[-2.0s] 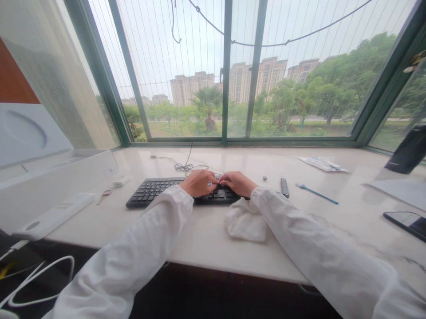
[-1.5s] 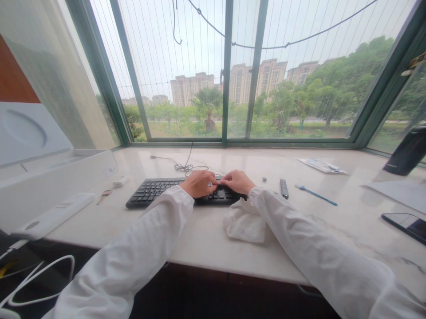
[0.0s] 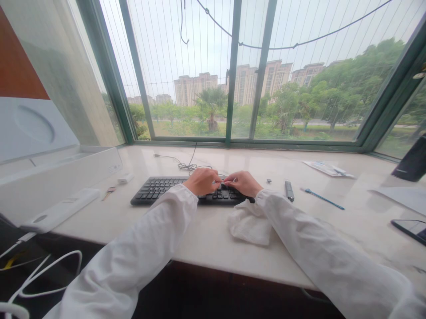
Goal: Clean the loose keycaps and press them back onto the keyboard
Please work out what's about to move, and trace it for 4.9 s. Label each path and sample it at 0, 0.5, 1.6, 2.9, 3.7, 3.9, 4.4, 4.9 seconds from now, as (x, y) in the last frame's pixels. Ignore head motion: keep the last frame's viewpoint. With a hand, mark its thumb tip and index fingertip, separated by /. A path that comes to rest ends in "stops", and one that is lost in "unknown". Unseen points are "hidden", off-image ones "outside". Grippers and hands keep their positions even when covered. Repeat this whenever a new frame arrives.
small black keycap: (269, 181) (269, 181) (269, 181) (268, 180) (229, 176) (227, 173) (226, 165) (228, 166)
crumpled white wipe: (250, 225) (250, 225) (250, 225) (250, 225) (250, 225) (250, 225) (241, 183) (232, 174)
left hand: (220, 183)/(223, 185) (220, 185)/(223, 187) (223, 186)/(214, 191) (221, 177)/(215, 184) (232, 178)/(232, 174) (231, 176)/(229, 169) (229, 169)/(226, 165) (228, 172)/(225, 175)
right hand: (225, 183)/(224, 183) (224, 185)/(224, 185) (224, 185)/(224, 184) (269, 183)/(269, 181) (232, 177)/(231, 184) (242, 209)/(237, 199) (236, 181)/(236, 182) (230, 173)/(230, 174)

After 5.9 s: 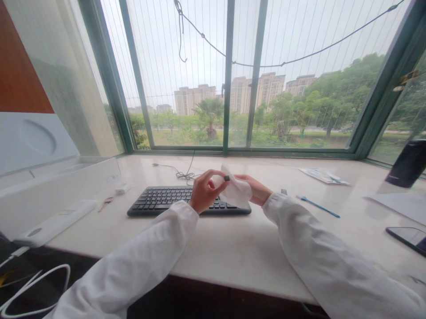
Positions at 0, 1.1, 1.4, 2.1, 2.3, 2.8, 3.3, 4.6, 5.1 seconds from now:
small black keycap: (227, 178) (219, 180) (222, 192) (221, 197) (221, 196) (220, 198) (220, 198) hidden hidden
crumpled white wipe: (236, 191) (255, 241) stops
left hand: (228, 182)/(224, 179) (225, 185)/(222, 181) (222, 195)/(223, 191) (220, 197)/(221, 196) (219, 196)/(221, 196) (220, 198)/(222, 197) stops
right hand: (228, 180)/(222, 181) (233, 190)/(233, 194) (224, 190)/(226, 195) (223, 197)/(222, 196) stops

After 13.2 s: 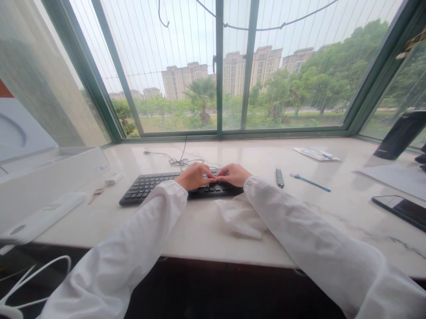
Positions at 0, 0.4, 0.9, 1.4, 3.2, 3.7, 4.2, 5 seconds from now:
left hand: (215, 181)/(215, 181) (214, 180)/(213, 183) (214, 182)/(211, 185) (208, 170)/(206, 176) (198, 163)/(190, 178) outside outside outside
right hand: (217, 179)/(216, 179) (217, 180)/(216, 179) (217, 180)/(217, 179) (225, 170)/(225, 171) unknown

